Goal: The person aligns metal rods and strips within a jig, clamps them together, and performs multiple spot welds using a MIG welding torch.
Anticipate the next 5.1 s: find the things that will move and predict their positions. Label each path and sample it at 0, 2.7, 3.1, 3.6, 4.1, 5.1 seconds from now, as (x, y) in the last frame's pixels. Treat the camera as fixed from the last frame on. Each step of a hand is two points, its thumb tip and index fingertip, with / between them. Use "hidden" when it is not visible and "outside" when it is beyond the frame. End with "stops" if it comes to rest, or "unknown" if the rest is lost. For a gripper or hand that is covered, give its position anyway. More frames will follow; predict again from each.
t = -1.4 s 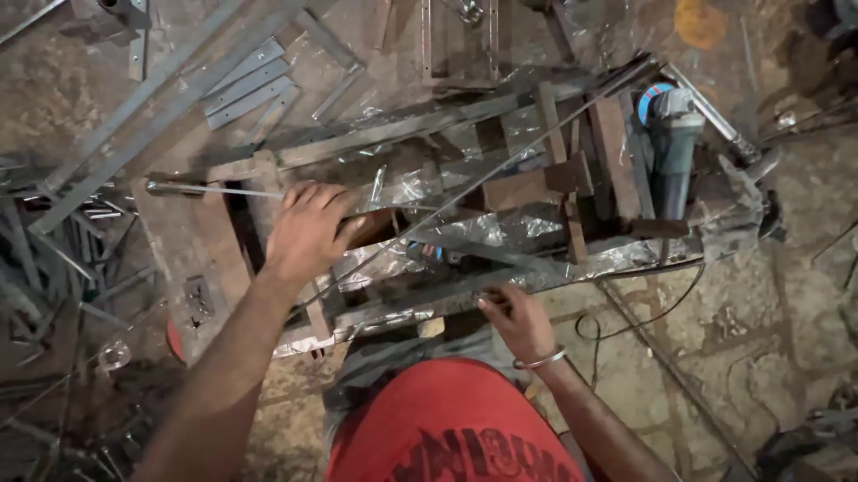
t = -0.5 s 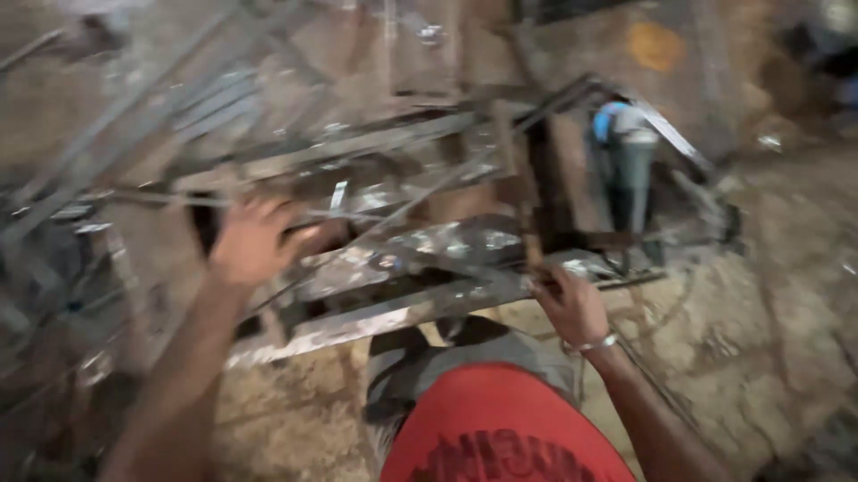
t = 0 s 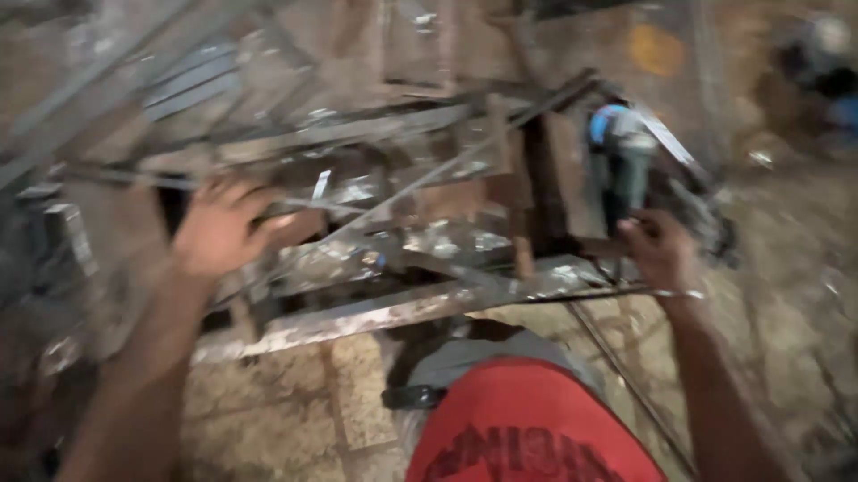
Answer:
MIG welding torch: (724, 241) (769, 125) (810, 113) (680, 191) (289, 169) (226, 124)
right hand: (625, 225)/(637, 214) (771, 162)/(758, 185) (787, 152)/(756, 172) (753, 270)/(713, 272) (485, 279)/(484, 285) (444, 246)/(443, 255)

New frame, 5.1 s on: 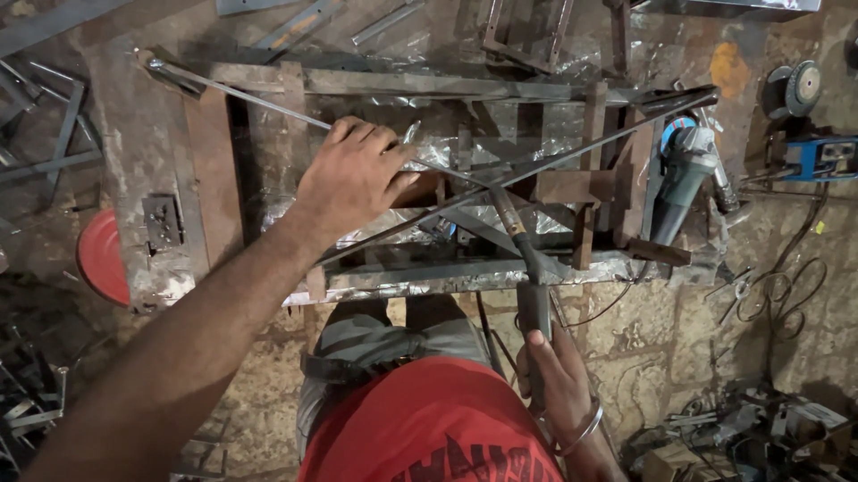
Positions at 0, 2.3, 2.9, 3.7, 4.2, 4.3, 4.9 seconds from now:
MIG welding torch: (534, 295) (827, 271) (726, 200) (714, 218) (759, 219) stops
left hand: (414, 181)/(409, 151) (438, 182)/(418, 149) (495, 238)/(487, 203) (500, 249)/(492, 213) (501, 233)/(488, 203) (498, 231)/(483, 202) unknown
right hand: (537, 332)/(522, 332) (769, 252)/(743, 248) (720, 158)/(714, 160) (701, 197)/(703, 198) (764, 187)/(774, 185) (757, 154)/(763, 148) (644, 42)/(664, 36)

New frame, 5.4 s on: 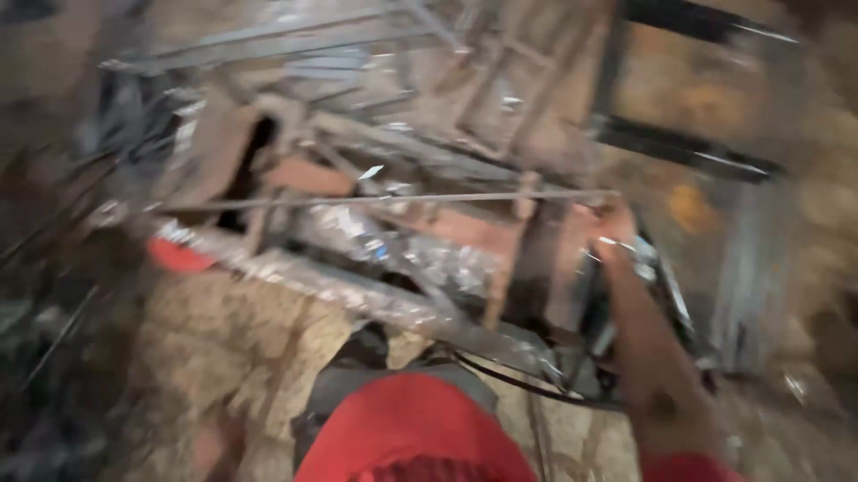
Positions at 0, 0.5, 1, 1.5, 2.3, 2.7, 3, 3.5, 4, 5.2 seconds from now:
flat metal strip with short rod end: (416, 278) (416, 278) (416, 278) (416, 278) (430, 302) (402, 357) (408, 450) outside (458, 335) (390, 261)
left hand: (245, 403)/(232, 388) (292, 314)/(291, 293) (340, 313)/(351, 281) (99, 87)/(105, 66) (196, 293)/(209, 264) (294, 351)/(313, 330) (300, 322)/(307, 331) (332, 386)/(333, 386) (442, 420)/(450, 401) (415, 283)/(431, 288)
right hand: (575, 208)/(589, 203) (625, 332)/(623, 334) (421, 359)/(440, 340) (411, 395)/(428, 376) (435, 338)/(444, 331) (402, 376)/(423, 370) (410, 466)/(427, 463) outside (482, 432)/(478, 422) (487, 377)/(499, 372)

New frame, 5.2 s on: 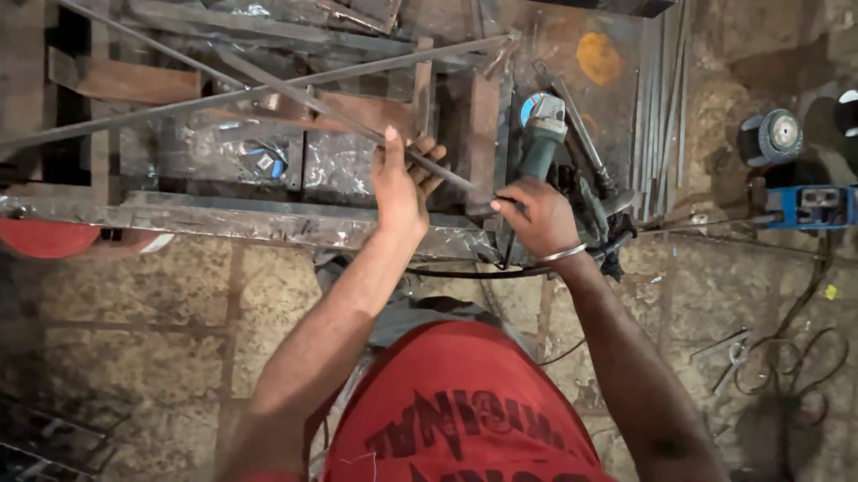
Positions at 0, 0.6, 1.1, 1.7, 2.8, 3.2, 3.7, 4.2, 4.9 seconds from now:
flat metal strip with short rod end: (351, 123) (382, 146) (399, 157) (412, 166) (437, 164) (456, 161) (407, 149) (421, 151) (430, 153)
left hand: (391, 135)/(408, 138) (405, 146)/(417, 149) (323, 127)/(339, 131) (328, 123)/(339, 135) (364, 122)/(364, 133) (380, 126)/(392, 147) (381, 131)/(398, 142) (389, 131)/(401, 141) (389, 132)/(401, 142)
right hand: (494, 207)/(503, 199) (500, 203)/(506, 198) (516, 200)/(518, 193) (522, 203)/(525, 193) (544, 203)/(555, 203) (557, 213)/(595, 193) (344, 108)/(351, 82) (349, 113)/(363, 103) (346, 119)/(361, 105)

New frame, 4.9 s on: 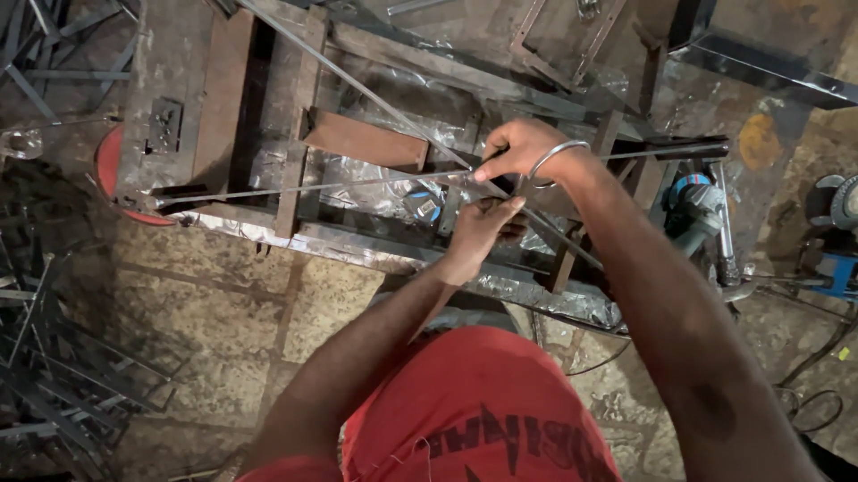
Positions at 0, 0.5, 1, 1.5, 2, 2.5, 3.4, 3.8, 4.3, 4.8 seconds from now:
flat metal strip with short rod end: (552, 230) (550, 230) (556, 241) (557, 240) (557, 240) (552, 237) (555, 237) (524, 215) (540, 177) (528, 94)
left hand: (517, 201)/(520, 209) (519, 203)/(522, 213) (519, 205)/(522, 214) (519, 205)/(521, 215) (517, 205)/(522, 214) (515, 207)/(518, 217) (520, 206)/(524, 215) (510, 199)/(517, 211) (516, 139)/(518, 160) (501, 71)/(515, 99)
right hand: (480, 180)/(489, 165) (482, 181)/(491, 170) (483, 179)/(496, 166) (487, 180)/(492, 163) (484, 183)/(490, 165) (480, 187)/(489, 168) (483, 182)/(493, 167) (502, 205)/(515, 165) (533, 129)/(532, 98) (542, 83)/(543, 72)

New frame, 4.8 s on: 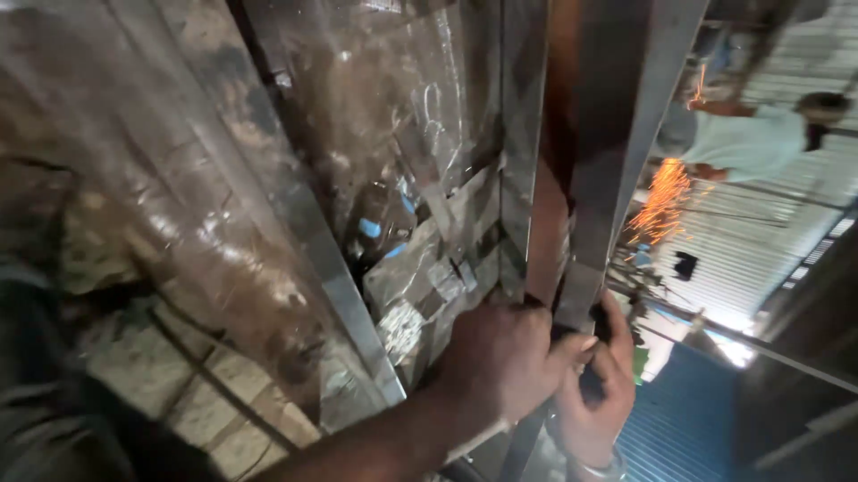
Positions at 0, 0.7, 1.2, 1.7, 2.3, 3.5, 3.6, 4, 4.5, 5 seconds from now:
flat metal strip with short rod end: (556, 355) (566, 268) (579, 258) (559, 301) (564, 271) (599, 216) (613, 205) (615, 197) (594, 225) (550, 334)
left hand: (593, 339)/(541, 339) (582, 268)/(539, 282) (597, 249)/(551, 268) (590, 273)/(547, 287) (596, 237)/(553, 247) (611, 230)/(562, 239) (619, 248)/(568, 255) (626, 322)/(575, 315) (599, 259)/(557, 270) (605, 317)/(551, 315)
right hand: (567, 356)/(574, 345) (584, 280)/(569, 300) (579, 270)/(583, 258) (634, 234)/(629, 213) (614, 188)/(613, 178) (652, 193)/(654, 180) (661, 185)/(665, 175) (663, 177)/(674, 158) (640, 200)/(638, 174) (618, 254)/(620, 244)

